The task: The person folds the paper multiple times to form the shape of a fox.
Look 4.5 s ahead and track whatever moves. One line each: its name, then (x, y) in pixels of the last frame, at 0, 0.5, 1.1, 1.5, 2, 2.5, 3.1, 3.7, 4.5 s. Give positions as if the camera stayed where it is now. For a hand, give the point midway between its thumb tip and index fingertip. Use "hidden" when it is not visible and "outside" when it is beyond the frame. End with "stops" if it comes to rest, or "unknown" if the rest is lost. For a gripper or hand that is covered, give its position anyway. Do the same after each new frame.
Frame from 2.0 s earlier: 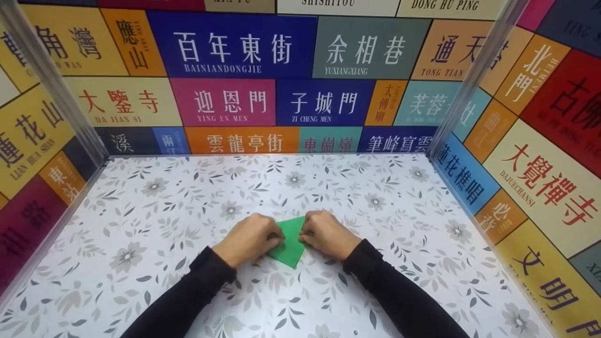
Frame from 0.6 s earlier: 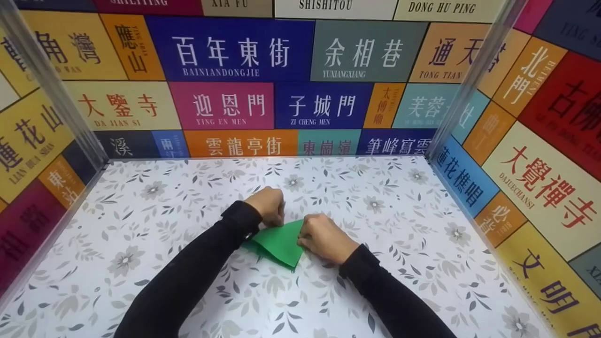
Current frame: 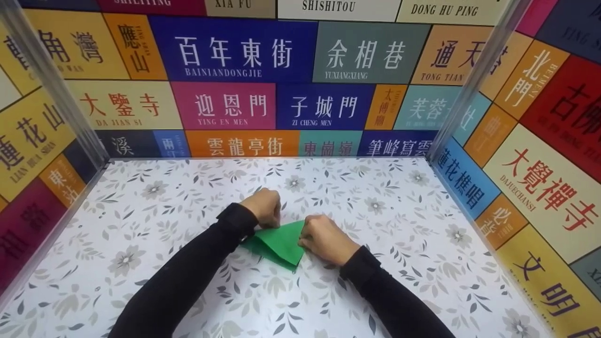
left hand: (281, 220) (276, 221) (270, 222) (265, 224) (259, 226) (252, 227) (248, 229) (240, 232) (238, 231)

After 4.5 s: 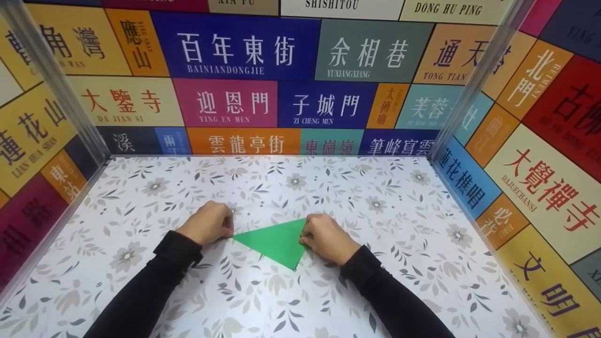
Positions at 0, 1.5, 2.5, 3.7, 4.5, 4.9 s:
green origami paper: (279, 241) (285, 242) (286, 242) (290, 228) (294, 218) (295, 223)
left hand: (239, 229) (279, 226) (281, 222) (287, 208) (295, 207) (301, 208)
right hand: (305, 236) (305, 236) (306, 236) (309, 205) stops

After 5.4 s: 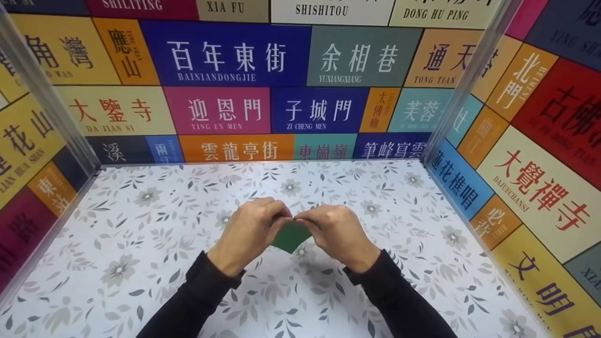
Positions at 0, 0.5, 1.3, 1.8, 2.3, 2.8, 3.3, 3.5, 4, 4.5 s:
green origami paper: (291, 235) (286, 227) (269, 212) (265, 209) (271, 214) (282, 222) (286, 228) (286, 229) (288, 230) (289, 237)
left hand: (295, 215) (289, 211) (263, 196) (258, 194) (268, 200) (281, 208) (289, 213) (289, 214) (292, 215) (296, 217)
right hand: (303, 215) (308, 212) (331, 196) (335, 192) (329, 193) (315, 204) (306, 213) stops

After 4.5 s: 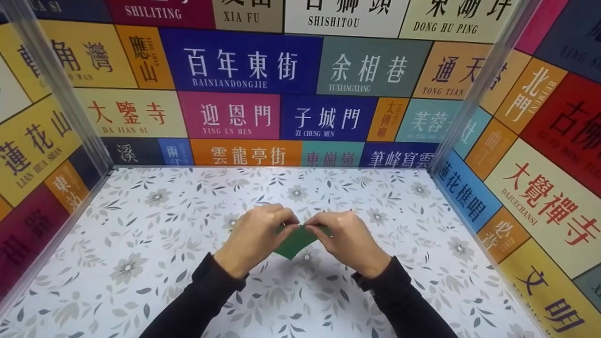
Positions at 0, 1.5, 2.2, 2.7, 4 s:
green origami paper: (296, 241) (300, 229) (306, 222) (311, 218) (301, 248)
left hand: (303, 222) (282, 212) (267, 205) (259, 200) (285, 222)
right hand: (312, 222) (324, 215) (332, 210) (337, 207) (322, 226)

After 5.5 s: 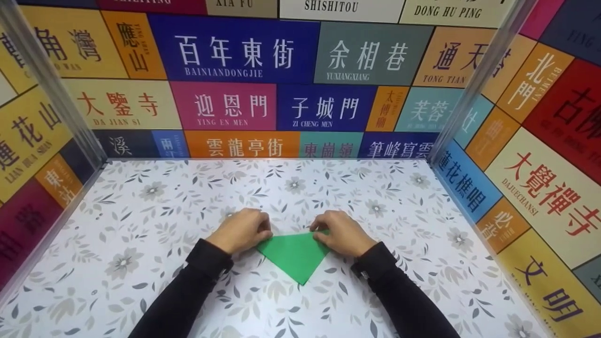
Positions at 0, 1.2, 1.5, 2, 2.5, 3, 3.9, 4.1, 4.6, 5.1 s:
green origami paper: (296, 253) (301, 256) (298, 250) (293, 243) stops
left hand: (277, 229) (292, 250) (291, 245) (289, 242) stops
right hand: (318, 229) (316, 226) (311, 235) (304, 256) (307, 267) (305, 266) (303, 259) (303, 258) (303, 262) (303, 253)

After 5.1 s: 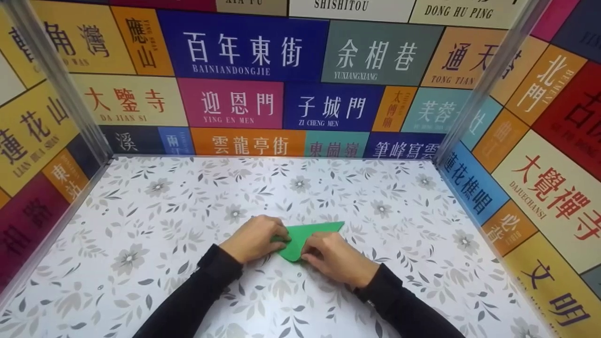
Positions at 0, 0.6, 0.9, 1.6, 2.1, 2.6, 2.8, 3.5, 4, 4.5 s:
right hand: (309, 252) (306, 232) (305, 225) (305, 222) (304, 223) (305, 222) (305, 222) (305, 226) (308, 231) (307, 233)

